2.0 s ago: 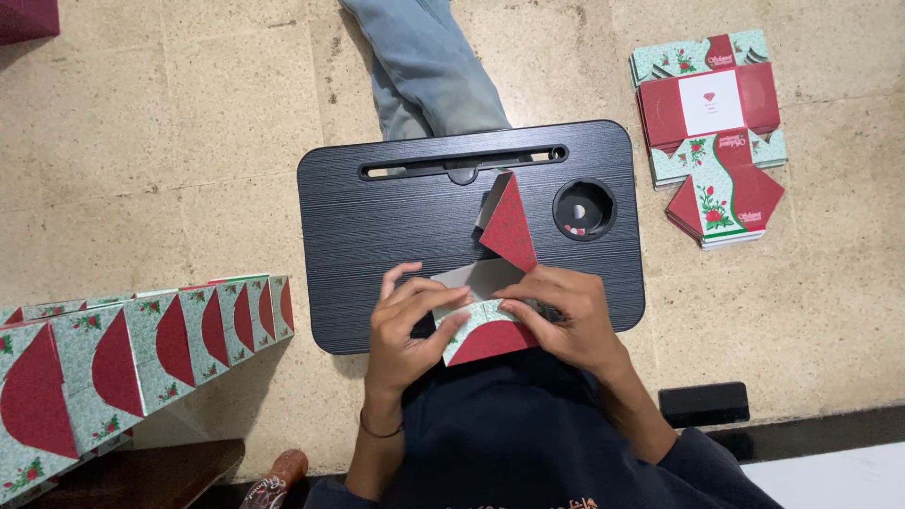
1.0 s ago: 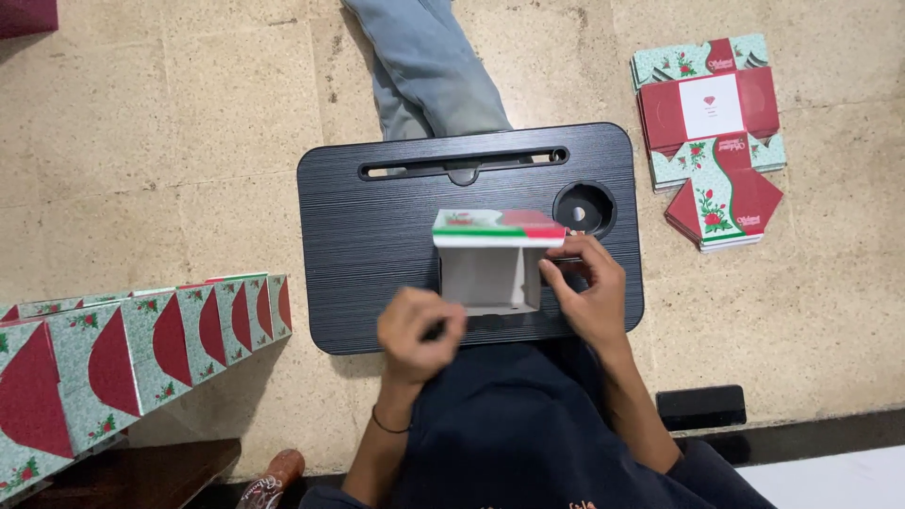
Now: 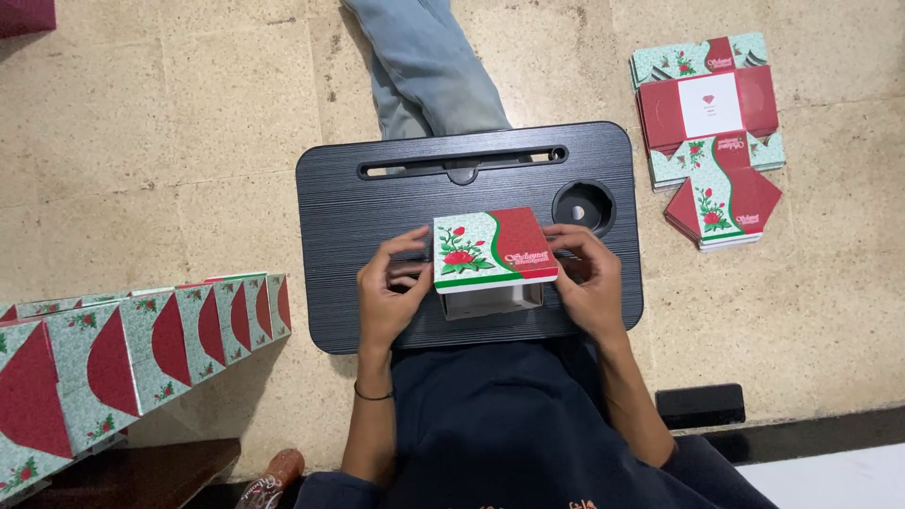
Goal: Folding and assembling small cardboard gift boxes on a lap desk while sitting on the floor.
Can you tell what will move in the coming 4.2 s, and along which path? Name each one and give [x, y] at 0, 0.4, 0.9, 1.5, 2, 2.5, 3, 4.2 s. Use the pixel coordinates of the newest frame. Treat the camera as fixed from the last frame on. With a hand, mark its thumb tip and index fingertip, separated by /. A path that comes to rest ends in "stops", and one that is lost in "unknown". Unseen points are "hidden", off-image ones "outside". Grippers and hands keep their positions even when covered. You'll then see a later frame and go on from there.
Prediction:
red and mint floral gift box: [492, 259] [491, 260] [493, 261] [495, 258] [492, 262] [489, 262] [488, 262] [468, 286]
left hand: [431, 267]/[424, 249] [430, 268]/[423, 284] [432, 271]/[450, 296] [433, 270]/[443, 288] [435, 267]/[433, 281] [427, 270]/[452, 276] [468, 292]/[430, 219] [455, 326]/[417, 228]
right hand: [539, 258]/[546, 249] [540, 263]/[545, 269] [539, 264]/[525, 288] [534, 265]/[527, 276] [543, 259]/[556, 284] [550, 257]/[558, 250] [520, 267]/[541, 217] [531, 252]/[506, 246]

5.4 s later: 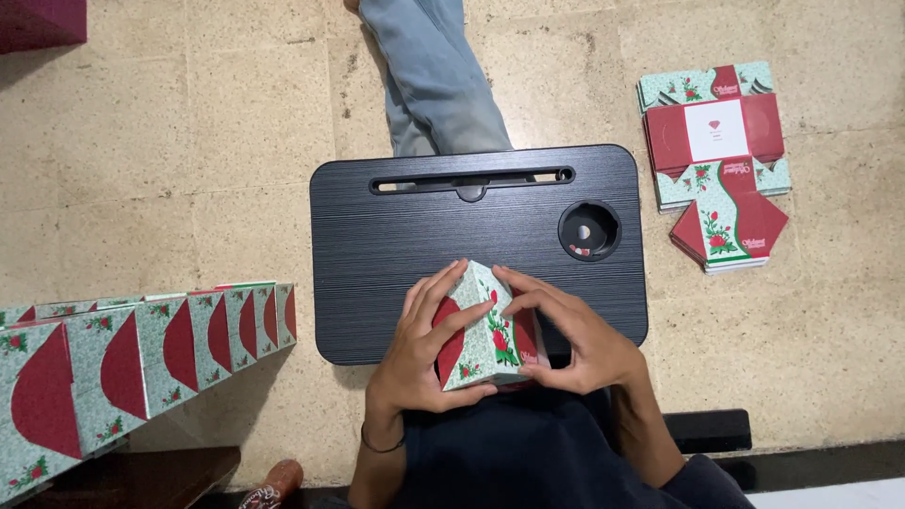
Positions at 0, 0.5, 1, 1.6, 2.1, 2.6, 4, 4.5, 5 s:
red and mint floral gift box: [484, 328] [483, 326] [480, 324] [482, 316] [475, 334] [473, 323] [470, 317] [459, 311] [455, 307]
left hand: [499, 398]/[494, 306] [501, 395]/[499, 306] [500, 389]/[502, 304] [494, 382]/[494, 296] [489, 396]/[495, 291] [470, 350]/[451, 259] [460, 333]/[451, 254] [442, 316]/[435, 249] [438, 308]/[429, 247]
right hand: [518, 373]/[504, 316] [522, 384]/[505, 315] [522, 377]/[501, 309] [518, 369]/[498, 311] [504, 395]/[494, 285] [494, 339]/[502, 269] [494, 348]/[505, 262] [491, 371]/[506, 264] [488, 374]/[506, 262]

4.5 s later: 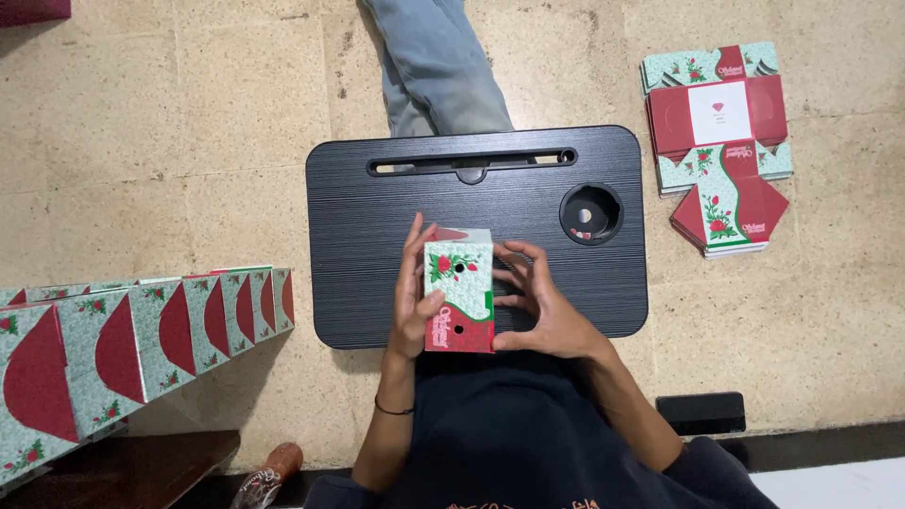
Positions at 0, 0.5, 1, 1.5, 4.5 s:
red and mint floral gift box: [458, 293] [454, 289] [445, 271] [482, 266] hidden
left hand: [441, 297]/[433, 229] [437, 289]/[428, 228] [377, 264]/[426, 245] [372, 298]/[396, 225] [241, 329]/[200, 324]
right hand: [490, 352]/[505, 246] [487, 356]/[506, 243] [490, 368]/[517, 234] [520, 311]/[538, 226] [573, 263]/[578, 244]

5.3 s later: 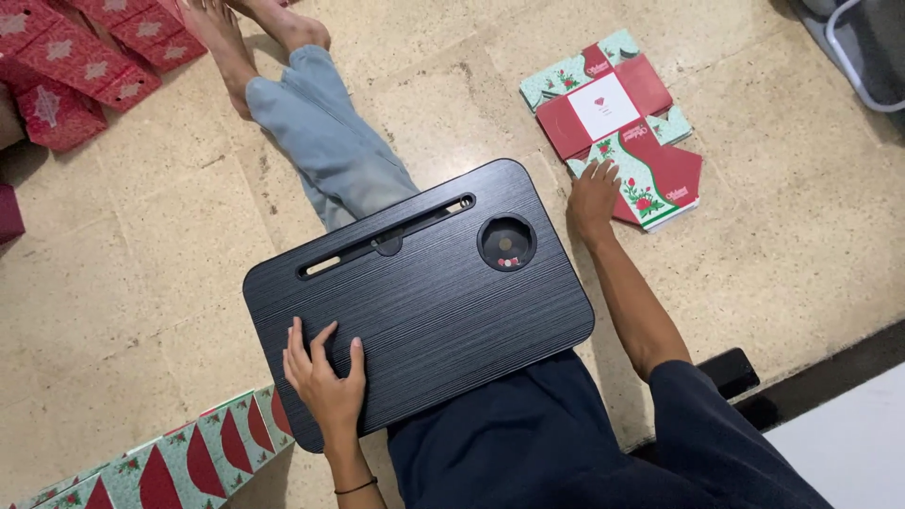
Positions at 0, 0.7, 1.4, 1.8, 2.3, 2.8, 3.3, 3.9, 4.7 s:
flat floral cardboard box blank: [617, 131] [613, 139] [632, 93] [555, 139] [434, 259] [371, 316] [353, 330] [365, 331] [369, 328]
left hand: [355, 341]/[334, 326] [355, 342]/[334, 326] [397, 332]/[391, 314] [415, 337]/[415, 319] [354, 347]/[340, 342] [261, 398]/[210, 397] [394, 347]/[386, 316] [450, 331]/[425, 296] [450, 330]/[425, 294]
right hand: [577, 178]/[597, 159] [568, 176]/[581, 182] [653, 150]/[657, 159] [572, 149]/[571, 154] [435, 366]/[435, 364] [478, 308]/[475, 303] [440, 342]/[432, 313] [451, 266]/[452, 259] [449, 257]/[455, 259]

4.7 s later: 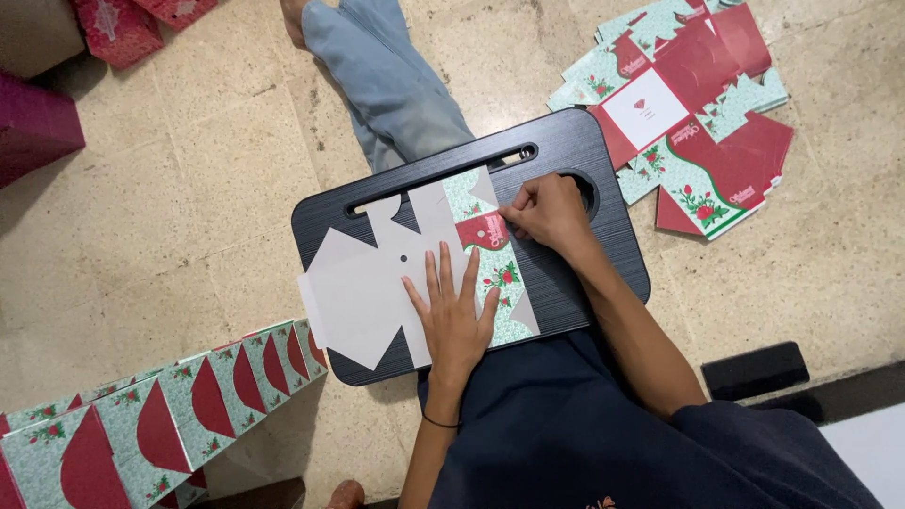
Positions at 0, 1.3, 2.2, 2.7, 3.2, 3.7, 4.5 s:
flat floral cardboard box blank: [421, 276] [448, 267] [485, 244] [489, 247] [493, 248] [493, 248] [492, 237]
left hand: [499, 288]/[478, 249] [398, 298]/[354, 281] [490, 293]/[488, 265] [434, 221]/[423, 213] [442, 273]/[423, 284] [447, 298]/[431, 231] [492, 304]/[434, 254]
right hand: [506, 213]/[512, 215] [485, 275]/[480, 256] [521, 247]/[515, 218] [490, 258]/[486, 225] [470, 260]/[472, 219] [470, 261]/[472, 218] [529, 243]/[530, 201]

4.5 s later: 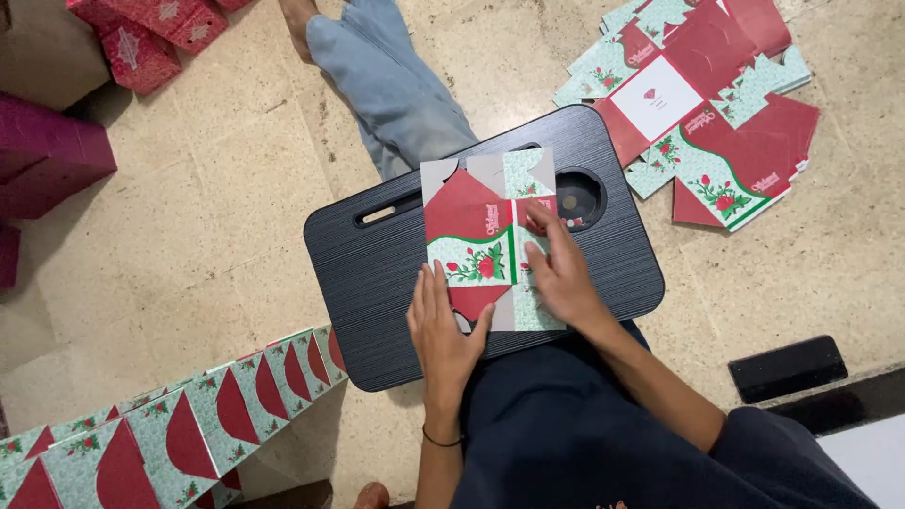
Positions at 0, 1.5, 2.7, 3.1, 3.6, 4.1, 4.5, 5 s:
flat floral cardboard box blank: [492, 243] [479, 270] [481, 276] [479, 277] [477, 281] [444, 284] [435, 276] [410, 215]
left hand: [495, 309]/[435, 262] [508, 313]/[464, 266] [453, 332]/[436, 333] [453, 331]/[432, 290] [420, 326]/[415, 275] [380, 327]/[360, 294] [347, 338]/[365, 324] [394, 310]/[398, 290]
right hand: [530, 247]/[529, 205] [531, 251]/[518, 230] [459, 301]/[441, 266] [526, 266]/[538, 217] [520, 294]/[528, 226] [422, 409]/[384, 339] [430, 370]/[402, 325] [459, 345]/[462, 343]

